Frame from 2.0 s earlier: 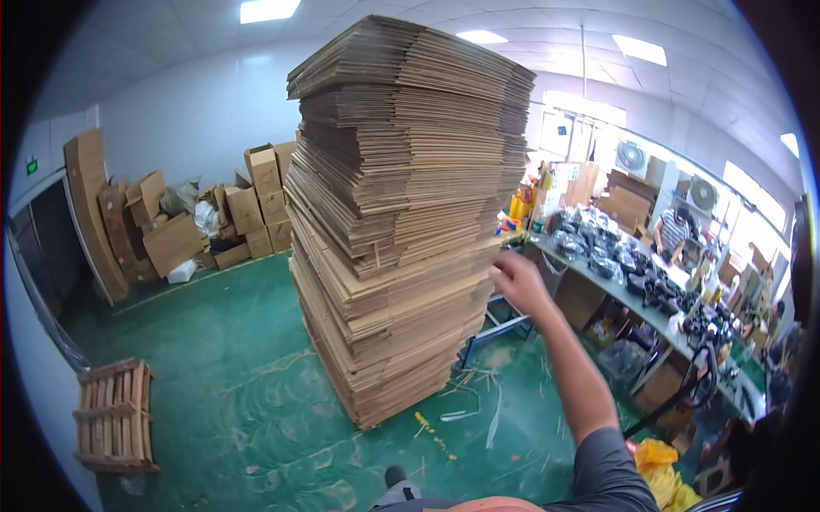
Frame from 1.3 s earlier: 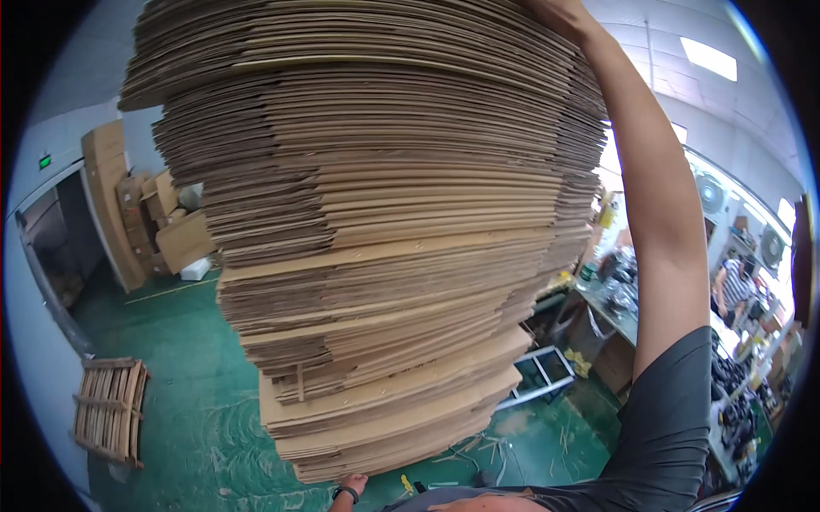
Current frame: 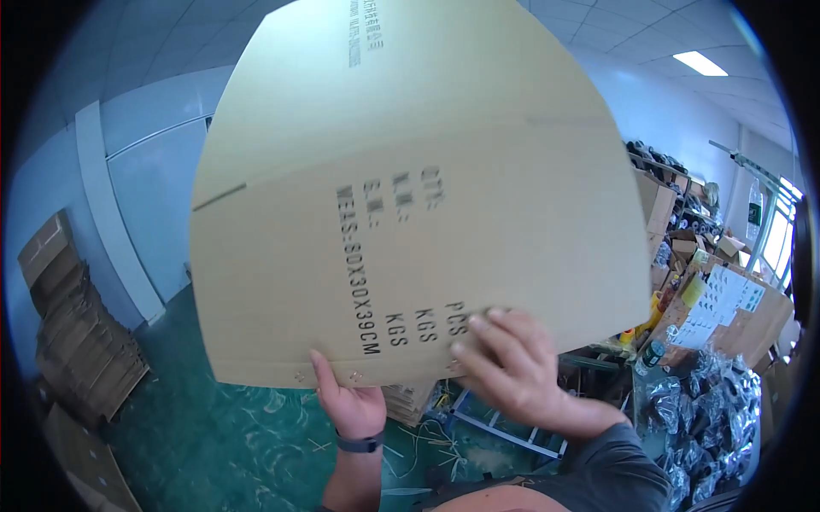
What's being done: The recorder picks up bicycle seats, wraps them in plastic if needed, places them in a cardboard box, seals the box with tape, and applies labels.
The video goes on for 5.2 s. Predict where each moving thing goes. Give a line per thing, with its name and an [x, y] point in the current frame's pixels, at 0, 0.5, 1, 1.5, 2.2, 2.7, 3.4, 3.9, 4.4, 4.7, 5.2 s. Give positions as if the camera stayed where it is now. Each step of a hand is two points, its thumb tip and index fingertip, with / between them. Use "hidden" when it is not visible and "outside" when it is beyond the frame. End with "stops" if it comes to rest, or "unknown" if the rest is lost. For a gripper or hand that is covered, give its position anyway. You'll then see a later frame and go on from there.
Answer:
brown cardboard box: [416, 205] [288, 239] [607, 258] [634, 279] [541, 442] [528, 429] [534, 424] [541, 386] [534, 405] [542, 405] [540, 411]
orange and blue tape dispenser: hidden [622, 328] [622, 328] [622, 328] [622, 328] [622, 328] [622, 328] [622, 328] [622, 328] [622, 325] [558, 332]
left hand: [307, 365]/[312, 330] [407, 380]/[389, 364] [556, 358]/[555, 343] [588, 427]/[574, 404] [456, 465]/[439, 470] [456, 458]/[433, 455] [504, 423]/[478, 411] [514, 392]/[501, 358] [535, 386]/[527, 366] [539, 383]/[529, 358] [555, 380]/[544, 351]
right hand: [471, 370]/[468, 343] [599, 281]/[610, 233] [762, 236]/[757, 169] [750, 312]/[750, 295] [594, 424]/[582, 423] [612, 344]/[601, 327] [597, 398]/[605, 391] [583, 324]/[580, 316] [609, 329]/[610, 326] [617, 329]/[619, 324] [553, 322]/[553, 325]

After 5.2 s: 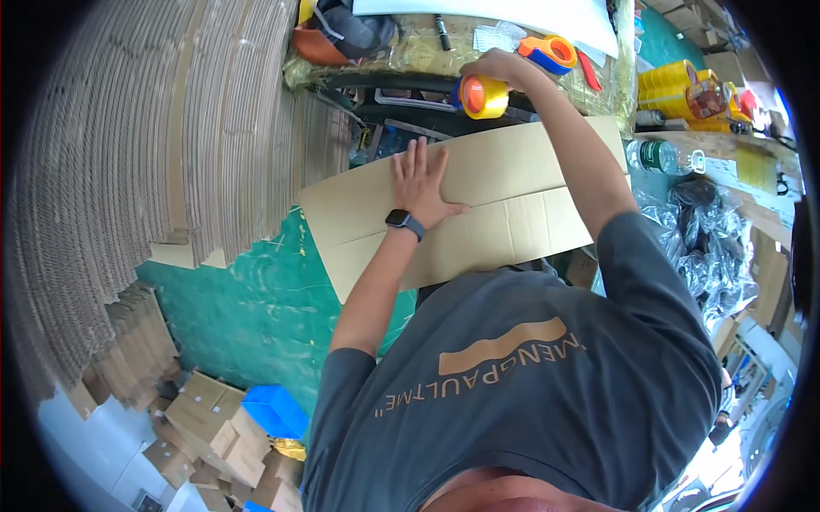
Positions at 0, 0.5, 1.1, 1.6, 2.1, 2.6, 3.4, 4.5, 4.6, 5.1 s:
brown cardboard box: [464, 205] [467, 201] [477, 183] [471, 184] [471, 184] [480, 197] [488, 192] [503, 187] [500, 182] [481, 206]
orange and blue tape dispenser: [479, 96] [495, 155] [512, 284] [582, 308] [451, 266] [379, 235] [581, 178] [619, 81] stops
left hand: [466, 208]/[445, 147] [466, 200]/[445, 141] [460, 188]/[442, 129] [551, 319]/[564, 284] [315, 303]/[312, 272] [322, 223]/[314, 226] [464, 164]/[414, 168] [388, 199]/[347, 207] [345, 206]/[306, 223] [278, 231]/[274, 233]
right hand: [467, 76]/[471, 76] [488, 152]/[501, 135] [507, 278]/[512, 268] [585, 334]/[596, 318] [484, 284]/[449, 274] [388, 254]/[382, 236] [595, 193]/[585, 179] [601, 105]/[610, 88] [597, 131]/[605, 119] [661, 200]/[674, 198]

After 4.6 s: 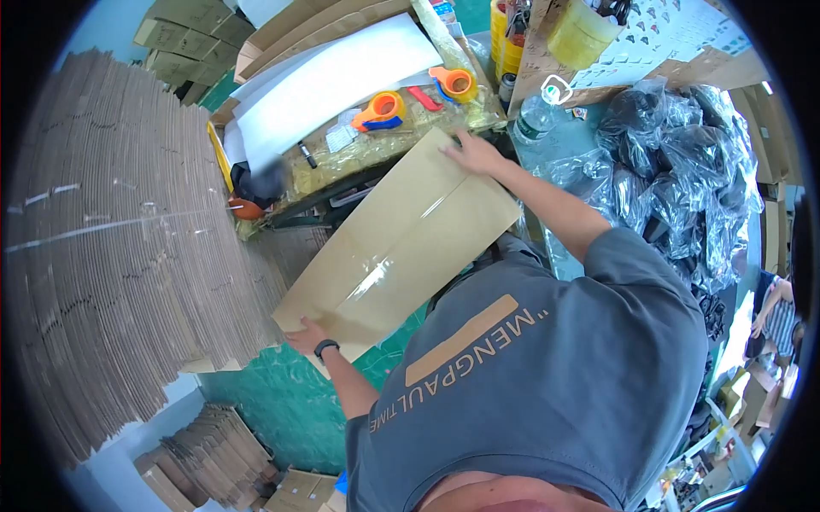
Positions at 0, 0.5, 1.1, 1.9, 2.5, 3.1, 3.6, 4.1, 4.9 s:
brown cardboard box: [397, 246] [379, 275] [342, 235] [454, 204] stops
black bicycle seat: hidden hidden hidden [637, 377] [641, 379] [637, 379] [636, 378] [668, 388] [689, 386]
black bicycle seat: hidden hidden hidden [648, 417] [648, 417] [648, 417] [649, 417] [677, 407] [693, 398]
black bicycle seat: hidden hidden hidden [646, 438] [646, 438] [646, 438] [653, 454] [694, 441] [705, 430]
left hand: [300, 311]/[284, 330] [263, 340]/[269, 342] [255, 331]/[273, 315] [386, 294]/[401, 281] [589, 324]/[601, 309] [619, 372]/[612, 348] [624, 364]/[617, 353] [657, 374]/[654, 362] [612, 410]/[635, 394]
right hand: [443, 152]/[458, 130] [474, 192]/[517, 167] [562, 236]/[531, 235] [624, 313]/[626, 329] [614, 367]/[622, 372] [610, 425]/[592, 438] [628, 415]/[624, 421] [668, 411]/[667, 415] [632, 449]/[635, 463]

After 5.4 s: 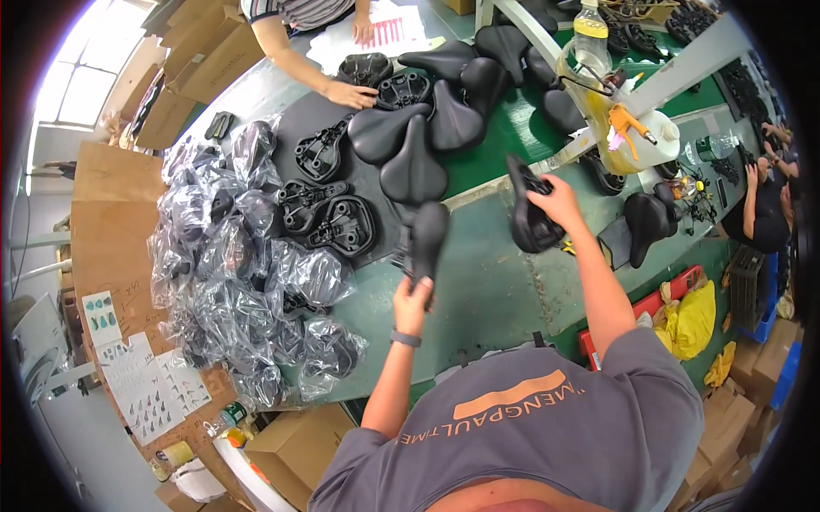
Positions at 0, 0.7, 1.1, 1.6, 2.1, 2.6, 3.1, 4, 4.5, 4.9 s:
black bicycle seat: [424, 241] [308, 168] stops
black bicycle seat: [532, 207] [446, 105] stops
black bicycle seat: [646, 224] [646, 224] [645, 219] [610, 241] [558, 251] [514, 236] [518, 237] [588, 229] [663, 122] [675, 118]
black bicycle seat: [666, 205] [666, 205] [666, 205] [666, 205] [667, 181] [668, 66] [668, 66] [668, 66] hidden hidden
black bicycle seat: [606, 173] [606, 173] [606, 173] [606, 173] [606, 173] [617, 156] [706, 83] [706, 83] hidden hidden
black bicycle seat: [660, 151] [660, 151] [660, 151] [660, 151] [660, 151] [660, 151] [652, 150] [670, 113] stops
left hand: [427, 278]/[423, 273] [438, 303]/[428, 290] [485, 325]/[479, 311] [598, 252]/[592, 257] [536, 274]/[535, 277] [495, 219]/[495, 218] [523, 241]/[496, 231] [590, 266]/[579, 262] [594, 290]/[587, 265] [553, 318]/[541, 300]
right hand: [528, 193]/[538, 173] [536, 264]/[553, 243] [625, 250]/[654, 253] [621, 255]/[619, 253] [637, 187]/[628, 192] [600, 171]/[615, 172] [651, 144]/[665, 134] [614, 213]/[610, 206] [661, 138]/[648, 134] [625, 165]/[621, 153]

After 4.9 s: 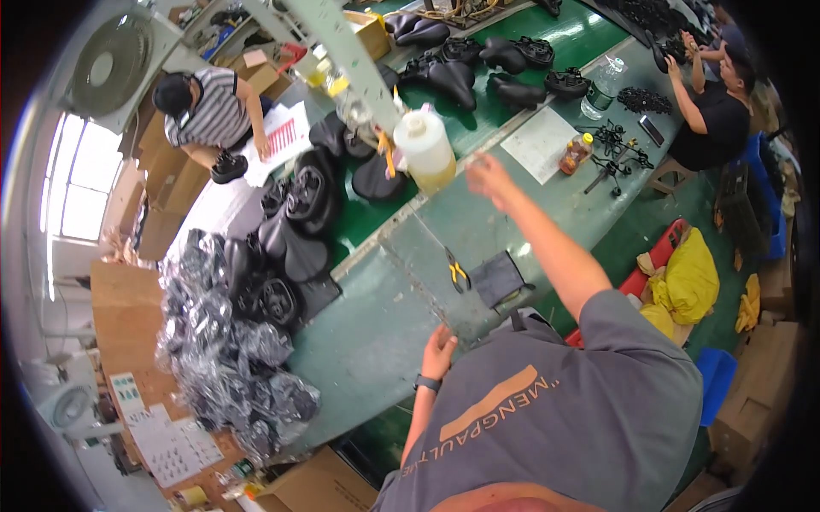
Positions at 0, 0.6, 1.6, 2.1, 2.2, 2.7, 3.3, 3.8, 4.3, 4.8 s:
bicycle seat in clear plastic bag: [292, 401] [292, 401] [292, 401] [305, 396] [309, 395] [292, 430] [284, 433] outside outside [389, 510]
bicycle seat in clear plastic bag: [264, 346] [264, 346] [283, 337] [329, 374] [331, 371] [306, 400] [308, 396] [274, 485] [293, 449] [366, 498]
left hand: [455, 338]/[444, 324] [419, 420]/[405, 410] [330, 457]/[318, 451] [308, 415]/[295, 407] [320, 421]/[308, 415] [299, 449]/[308, 444] [299, 448]/[298, 443] outside outside [390, 507]/[395, 509]
right hand: [470, 168]/[477, 157] [460, 366]/[456, 344] [267, 332]/[261, 305] [338, 368]/[309, 348] [347, 375]/[313, 355] [315, 427]/[311, 398] [317, 425]/[316, 412] [270, 498]/[264, 490] [283, 458]/[279, 453] [344, 504]/[347, 504]

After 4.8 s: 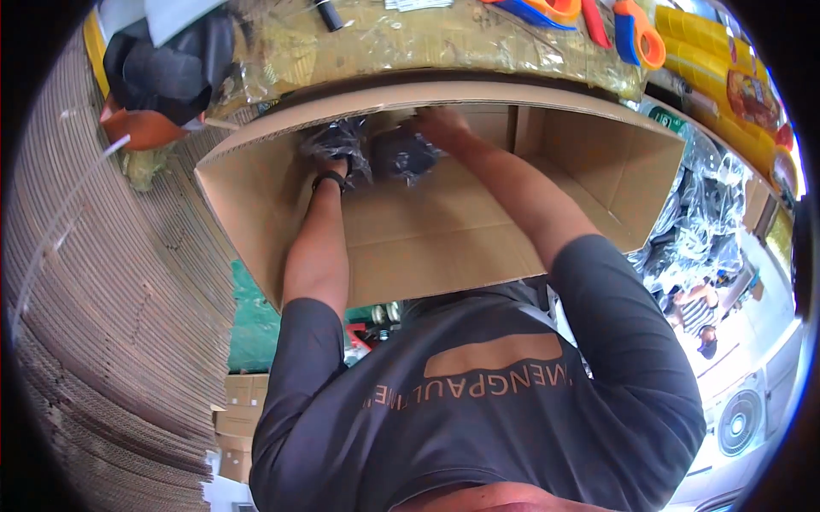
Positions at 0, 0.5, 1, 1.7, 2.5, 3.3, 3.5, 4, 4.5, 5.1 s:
bicycle seat in clear plastic bag: [336, 143] [394, 132] [394, 132] [394, 132] [394, 132] [394, 132] [394, 132] [394, 132] hidden hidden
bicycle seat in clear plastic bag: [405, 151] [393, 138] [393, 138] [393, 138] [393, 138] [393, 138] [393, 138] hidden hidden hidden
bicycle seat in clear plastic bag: hidden hidden [646, 199] [626, 235] [608, 206] [427, 142] [451, 129] [600, 229] hidden hidden
bicycle seat in clear plastic bag: hidden hidden [635, 255] [611, 250] [593, 282] [576, 191] [520, 131] [619, 208] hidden hidden
bicycle seat in clear plastic bag: hidden hidden [664, 274] [664, 274] [664, 274] [664, 274] [664, 274] [664, 274] [654, 260] [593, 265]
left hand: [343, 150]/[327, 142] [474, 157]/[469, 125] [651, 197]/[651, 156] [621, 232]/[644, 203] [604, 250]/[595, 208] [444, 146]/[425, 130] [447, 146]/[424, 122] [615, 216]/[624, 183] [662, 267]/[663, 250] [586, 278]/[613, 242]
right hand: [422, 127]/[413, 119] [649, 225]/[667, 221] [627, 264]/[628, 273] [630, 247]/[619, 250] [584, 292]/[601, 303] [592, 179]/[588, 171] [520, 138]/[516, 131] [676, 263]/[684, 266] [641, 276]/[645, 283] [614, 290]/[607, 310]

